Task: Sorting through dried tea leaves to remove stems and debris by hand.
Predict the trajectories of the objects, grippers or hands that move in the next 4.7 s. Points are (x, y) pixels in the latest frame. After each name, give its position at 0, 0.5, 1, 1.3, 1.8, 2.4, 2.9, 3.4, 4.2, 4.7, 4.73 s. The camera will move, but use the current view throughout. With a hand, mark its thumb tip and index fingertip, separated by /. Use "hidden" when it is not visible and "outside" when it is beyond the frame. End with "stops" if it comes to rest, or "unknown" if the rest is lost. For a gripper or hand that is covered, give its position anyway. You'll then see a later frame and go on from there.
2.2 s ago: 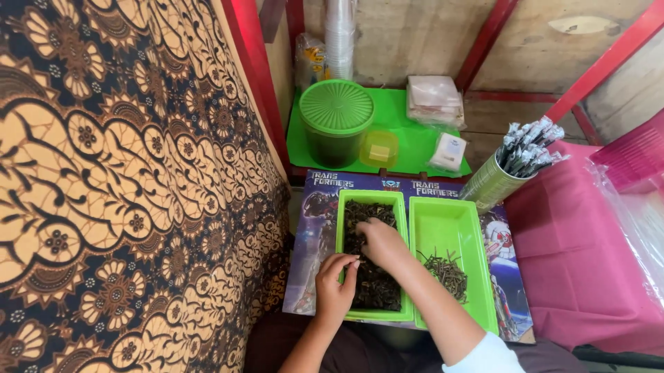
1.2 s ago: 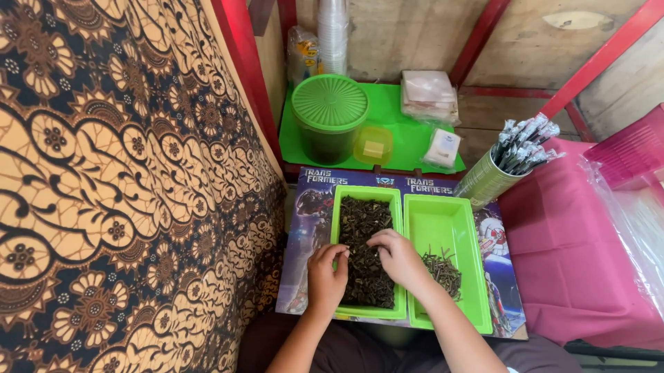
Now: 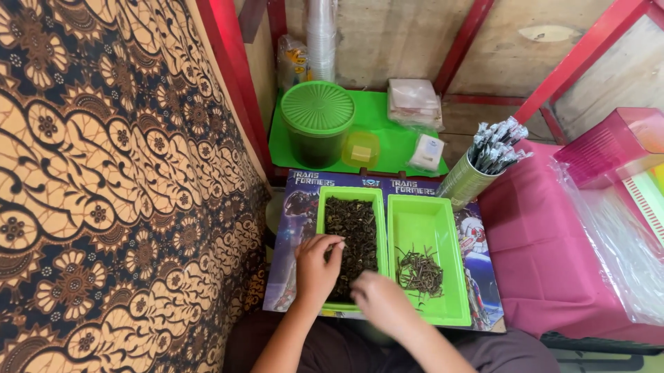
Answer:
left hand: (340, 245)/(343, 240) (421, 264)/(425, 264) (423, 257)/(424, 262) (421, 266)/(423, 266) (389, 261)/(385, 261) (329, 273)/(317, 247) (332, 276)/(324, 252) (339, 270)/(336, 254) (325, 267)/(332, 247) stops
right hand: (354, 292)/(352, 295) (366, 316)/(361, 311) (384, 305)/(376, 300) (395, 305)/(389, 303) (364, 316)/(362, 309) (365, 274)/(363, 270) (364, 267)/(361, 272) (386, 254)/(375, 264) (351, 238)/(351, 225) (354, 238)/(348, 241) (354, 244)/(349, 250)

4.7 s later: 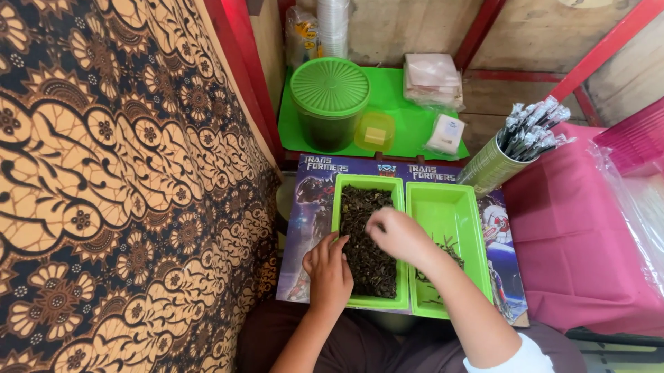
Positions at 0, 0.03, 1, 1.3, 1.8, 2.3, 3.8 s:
left hand: (341, 259)/(348, 239) (341, 259)/(348, 239) (342, 261)/(349, 239) (341, 262)/(348, 238) (345, 253)/(352, 236) (364, 210)/(389, 204) (359, 206)/(367, 208)
right hand: (370, 229)/(365, 232) (370, 235)/(365, 241) (377, 252)/(373, 252) (359, 247)/(352, 251) (367, 250)/(363, 250) (373, 286)/(354, 278) (375, 258)/(367, 253)

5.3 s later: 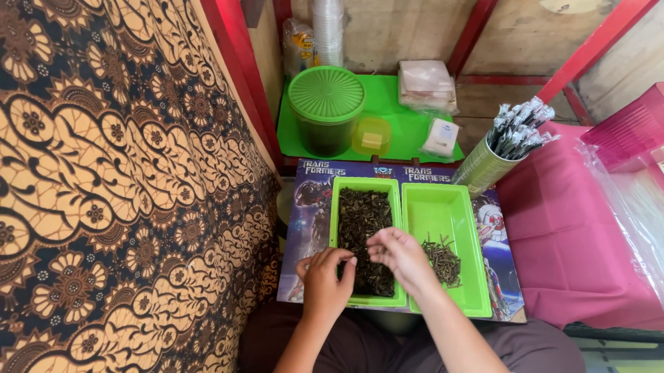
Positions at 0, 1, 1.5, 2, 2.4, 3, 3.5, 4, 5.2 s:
left hand: (353, 261)/(353, 259) (335, 276)/(344, 265) (335, 273)/(343, 266) (337, 274)/(343, 266) (339, 274)/(346, 266) (340, 276)/(345, 266) (342, 264)/(347, 255) (356, 228)/(356, 218) (354, 269)/(354, 254)
right hand: (379, 236)/(373, 239) (364, 228)/(363, 228) (359, 253)/(366, 250) (343, 237)/(346, 241) (368, 230)/(361, 231) (375, 202)/(364, 202) (367, 244)/(366, 250) (378, 267)/(373, 262) (377, 220)/(376, 221)

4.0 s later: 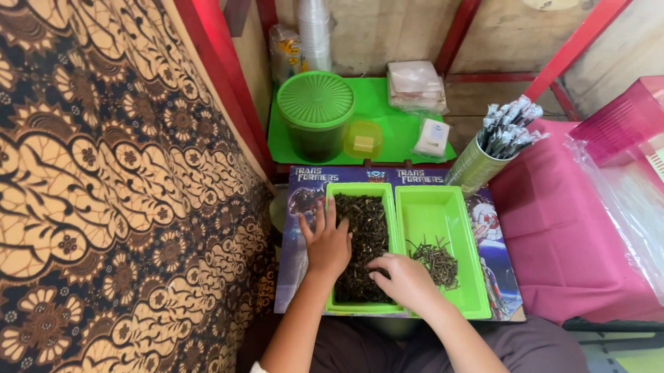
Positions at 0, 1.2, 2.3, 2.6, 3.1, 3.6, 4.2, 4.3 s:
left hand: (349, 234)/(348, 224) (349, 276)/(348, 260) (353, 277)/(352, 260) (347, 252)/(348, 240) (357, 225)/(361, 215) (354, 229)/(356, 225) (359, 235)/(359, 233) (359, 236)/(359, 234)
right hand: (372, 272)/(368, 268) (369, 224)/(369, 226) (360, 222)/(358, 225) (376, 232)/(366, 231) (372, 275)/(372, 263) (374, 247)/(370, 243) (368, 239)/(364, 235) (368, 239)/(365, 236)

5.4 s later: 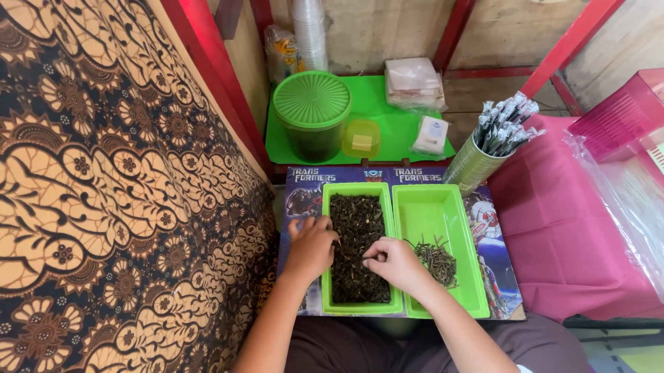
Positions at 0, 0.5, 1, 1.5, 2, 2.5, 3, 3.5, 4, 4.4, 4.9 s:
thin dried tea stem: hidden hidden (354, 244) (341, 247) (341, 247) (341, 248) (346, 255) (349, 254) hidden hidden hidden
left hand: (336, 240)/(337, 243) (341, 244)/(341, 244) (353, 243)/(354, 246) (337, 251)/(332, 258) (340, 249)/(333, 255) (336, 247)/(343, 248) (344, 262)/(346, 244) (346, 257)/(348, 239) (344, 247)/(346, 239) (340, 241)/(342, 236) (334, 241)/(341, 237)
right hand: (367, 266)/(365, 259) (370, 270)/(364, 265) (361, 254)/(359, 251) (369, 260)/(372, 257) (375, 261)/(365, 250) (365, 263)/(355, 253) (351, 262)/(346, 252) (355, 251)/(351, 251) (367, 245)/(357, 240) (361, 240)/(351, 240) (348, 262)/(346, 248)

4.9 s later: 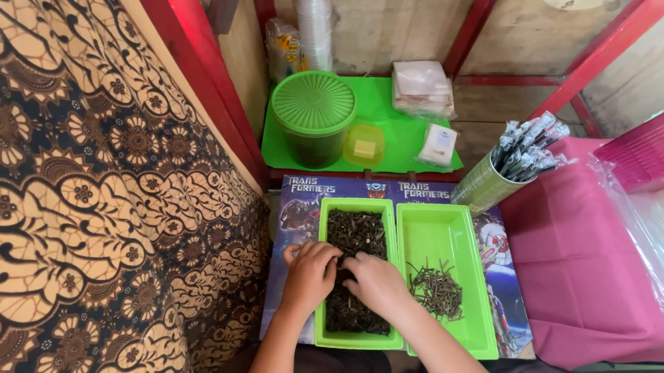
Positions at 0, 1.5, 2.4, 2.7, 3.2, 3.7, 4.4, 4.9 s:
left hand: (332, 261)/(341, 257) (343, 267)/(350, 263) (338, 269)/(346, 268) (338, 268)/(346, 268) (353, 275)/(354, 273) (342, 266)/(343, 263) (341, 268)/(346, 265) (345, 269)/(349, 264)
right hand: (347, 284)/(345, 267) (368, 271)/(365, 269) (362, 273)/(356, 268) (361, 272)/(359, 273) (359, 272)/(355, 269) (359, 273)/(359, 271) (362, 265)/(356, 265) (372, 213)/(364, 213)

